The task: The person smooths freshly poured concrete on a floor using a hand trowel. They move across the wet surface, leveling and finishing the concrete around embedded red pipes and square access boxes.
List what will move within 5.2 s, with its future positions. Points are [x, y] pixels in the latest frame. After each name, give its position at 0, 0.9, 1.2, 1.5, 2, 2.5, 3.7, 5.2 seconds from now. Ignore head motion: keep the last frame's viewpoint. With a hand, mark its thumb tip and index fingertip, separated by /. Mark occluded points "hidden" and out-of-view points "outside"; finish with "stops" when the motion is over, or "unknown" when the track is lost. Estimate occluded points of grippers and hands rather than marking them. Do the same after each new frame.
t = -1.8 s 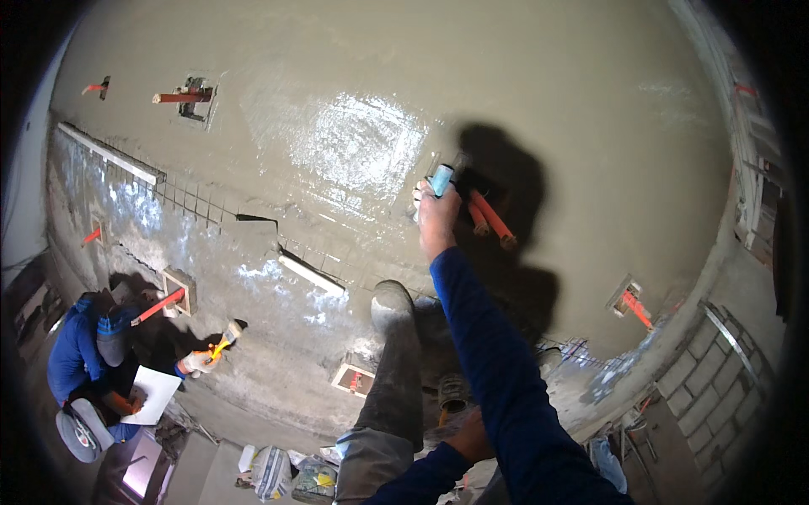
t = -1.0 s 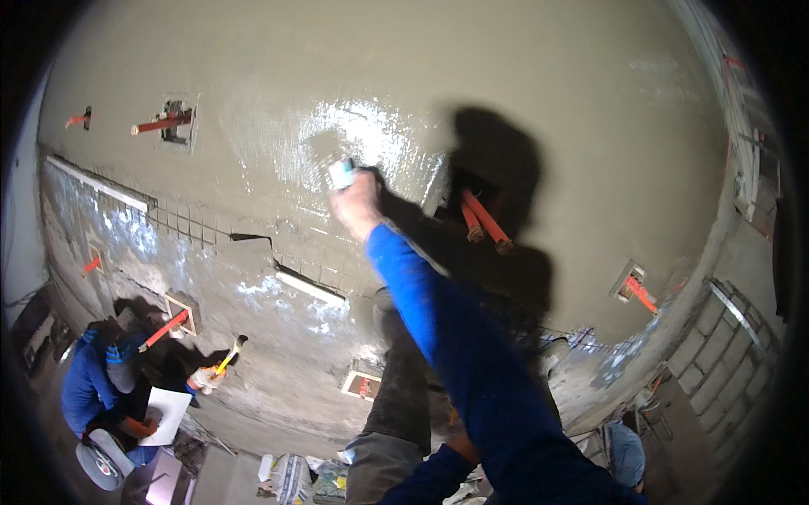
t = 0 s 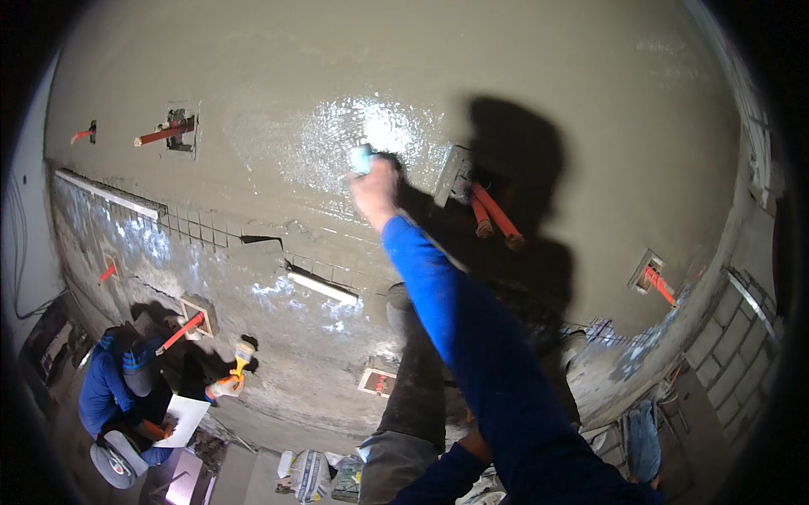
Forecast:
finishing trowel with light blue handle: [360, 162] [426, 239] [425, 236] [392, 299] [583, 309] [620, 265] [590, 313] [625, 294]
left hand: [540, 437]/[544, 408] [546, 446]/[548, 410] [541, 441]/[545, 407] [540, 436]/[544, 410] [523, 432]/[533, 420] [540, 418]/[548, 406] [544, 427]/[552, 413] [615, 459]/[615, 437]
right hand: [354, 178]/[363, 173] [424, 254]/[428, 241] [423, 250]/[425, 238] [401, 315]/[400, 301] [578, 317]/[578, 314] [615, 269]/[615, 269] [590, 323]/[592, 312] [626, 301]/[626, 292]

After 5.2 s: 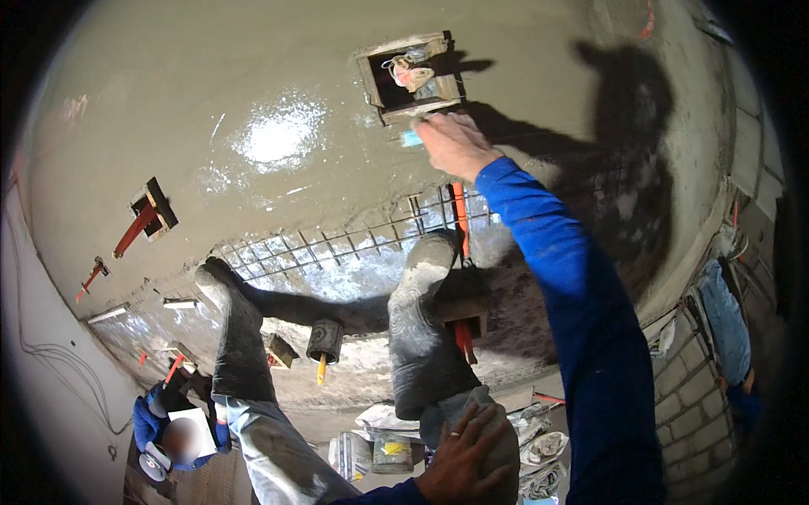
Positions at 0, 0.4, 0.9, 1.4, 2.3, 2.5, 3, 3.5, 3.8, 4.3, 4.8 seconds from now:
finishing trowel with light blue handle: [417, 136] [421, 181] [405, 145] [359, 224] [361, 152] [274, 267] [540, 237] [541, 250] [528, 218] [475, 142] [463, 128]
left hand: [509, 470]/[508, 420] [508, 469]/[509, 424] [507, 465]/[510, 417] [492, 471]/[499, 424] [436, 487]/[443, 447] [418, 482]/[423, 451] [419, 493]/[411, 461] [408, 473]/[395, 441] [441, 441]/[423, 405] [585, 366]/[577, 332] [565, 348]/[553, 312]
right hand: [432, 144]/[421, 132] [437, 182]/[426, 170] [429, 153]/[418, 140] [371, 233]/[368, 220] [354, 162]/[366, 158] [290, 277]/[292, 263] [539, 253]/[539, 234] [550, 271]/[545, 240] [541, 230]/[532, 212] [494, 147]/[484, 135] [483, 133]/[472, 122]

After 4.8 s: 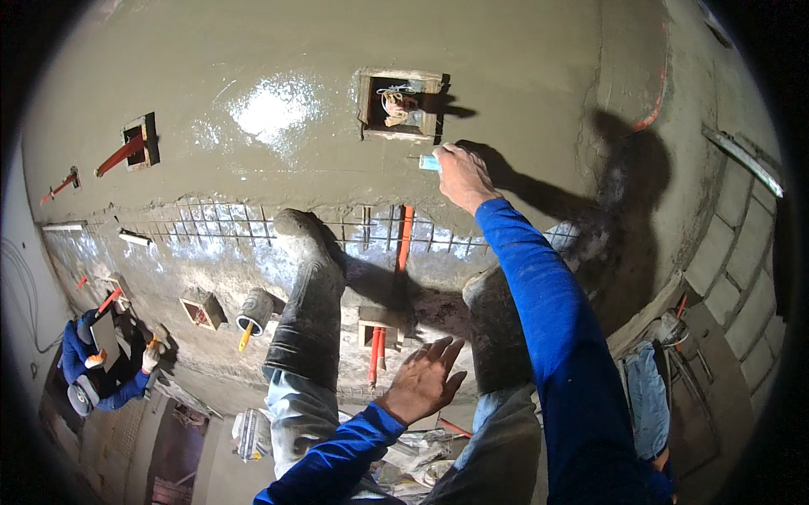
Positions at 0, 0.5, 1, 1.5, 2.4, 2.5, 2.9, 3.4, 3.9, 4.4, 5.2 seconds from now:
finishing trowel with light blue handle: [431, 162] [432, 264] [471, 149] [454, 138] [451, 132] [450, 132] [539, 169] [471, 119] [454, 58] [408, 54] [547, 47]
left hand: [463, 373]/[459, 340] [454, 369]/[450, 337] [450, 364]/[448, 333] [453, 360]/[451, 328] [454, 357]/[452, 325] [454, 355]/[452, 324] [455, 359]/[455, 330] [457, 352]/[455, 321] [458, 348]/[455, 315] [451, 352]/[453, 316] [450, 350]/[452, 316]
right hand: [446, 171]/[441, 159] [446, 259]/[443, 247] [465, 170]/[472, 165] [449, 155]/[454, 147] [436, 148]/[442, 139] [436, 148]/[445, 140] [526, 175]/[532, 167] [463, 131]/[467, 117] [468, 74]/[461, 52] [422, 62]/[408, 49] [539, 59]/[544, 57]

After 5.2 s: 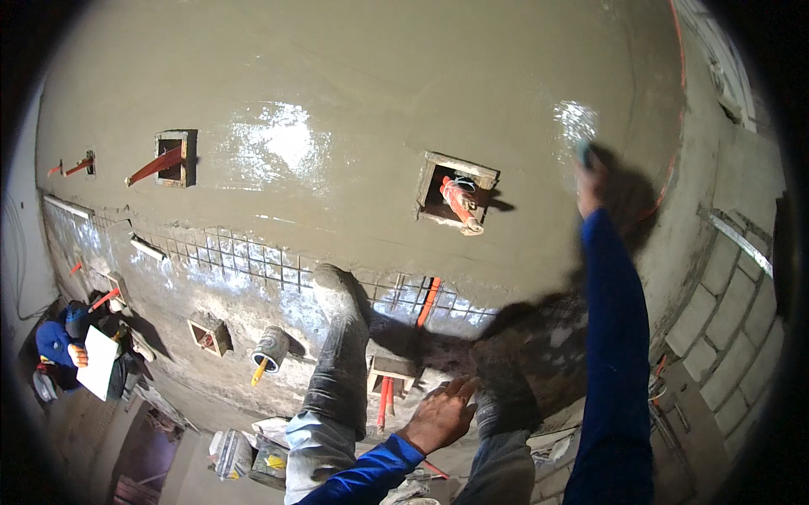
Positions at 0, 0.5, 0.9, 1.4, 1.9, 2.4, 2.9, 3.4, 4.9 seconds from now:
finishing trowel with light blue handle: [580, 149] [513, 202] [517, 199] [506, 267] [480, 265] [462, 319] [410, 177] [429, 157] [393, 320]
left hand: [473, 406]/[475, 380] [472, 408]/[474, 383] [474, 407]/[475, 383] [468, 410]/[472, 391] [455, 425]/[462, 414] [446, 438]/[448, 433] [450, 432]/[456, 421] [459, 423]/[466, 411] [488, 437]/[491, 423]
right hand: [572, 160]/[575, 157] [504, 214]/[507, 204] [512, 212]/[516, 203] [495, 273]/[505, 265] [469, 271]/[482, 261] [455, 331]/[462, 313] [397, 182]/[403, 175] [418, 152]/[426, 143] [408, 336]/[405, 311]

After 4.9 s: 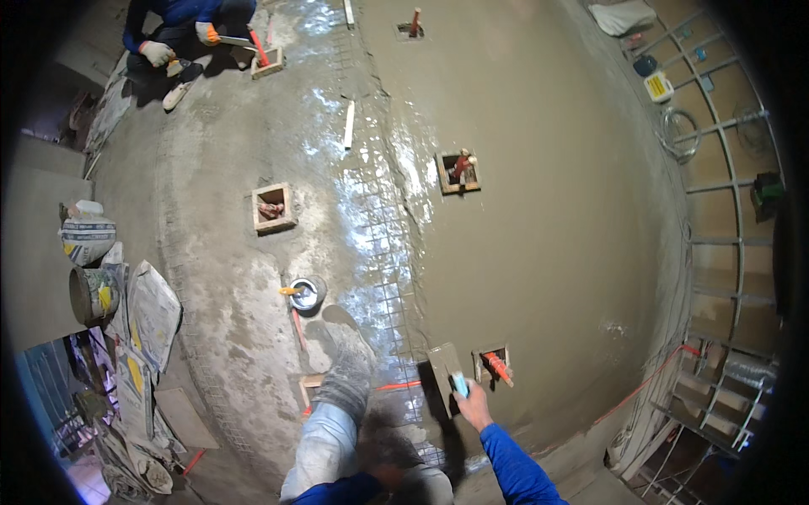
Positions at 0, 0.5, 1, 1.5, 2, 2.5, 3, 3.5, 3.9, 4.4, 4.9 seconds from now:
finishing trowel with light blue handle: [453, 380] [489, 382] [480, 370] [462, 271] [441, 177] [364, 146] [293, 180] [299, 191] [357, 170] [345, 156] [371, 115]
mason's trowel with long wooden handle: [350, 111] [350, 111] [350, 111] [350, 111] [350, 111] [350, 111] [350, 111] [350, 111] [350, 111] [350, 118] [342, 29]
left hand: [403, 477]/[405, 471] [303, 371]/[305, 358] [256, 411]/[253, 411] [180, 182]/[182, 174] [192, 135]/[202, 128] [221, 44]/[228, 44] [260, 72]/[262, 78] [338, 139]/[325, 145] [334, 132]/[340, 135] [344, 129]/[348, 130] [339, 37]/[346, 33]
right hand: [454, 392]/[462, 382] [491, 399]/[503, 390] [486, 382]/[495, 364] [466, 278]/[474, 283] [445, 183]/[457, 187] [352, 149]/[372, 157] [276, 183]/[292, 194] [288, 190]/[289, 197] [348, 169]/[351, 173] [338, 156]/[345, 161] [379, 110]/[381, 114]

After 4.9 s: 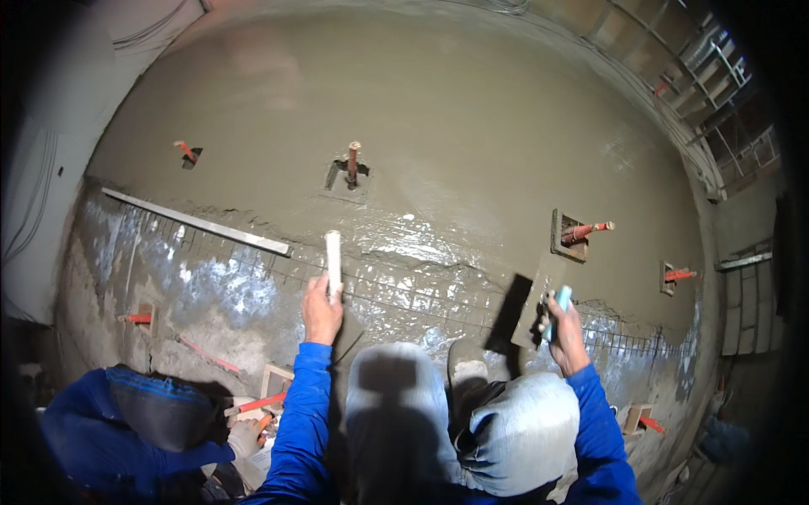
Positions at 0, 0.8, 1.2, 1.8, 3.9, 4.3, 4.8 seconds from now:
finishing trowel with light blue handle: [550, 309] [388, 198] [382, 195] [379, 196] [493, 273] [389, 186] [379, 187]
mason's trowel with long wooden handle: [335, 280] [284, 314] [289, 319] [281, 326] stops
left hand: [341, 289]/[335, 275] [281, 318]/[275, 318] [283, 327]/[276, 324] [274, 335]/[266, 331] [266, 328]/[259, 332] [273, 337]/[262, 338] [272, 337]/[262, 336]
right hand: [553, 298]/[550, 296] [387, 188]/[386, 186] [380, 185]/[378, 183] [374, 187]/[375, 185] [497, 276]/[500, 268] [387, 178]/[386, 177] [375, 180]/[376, 178]

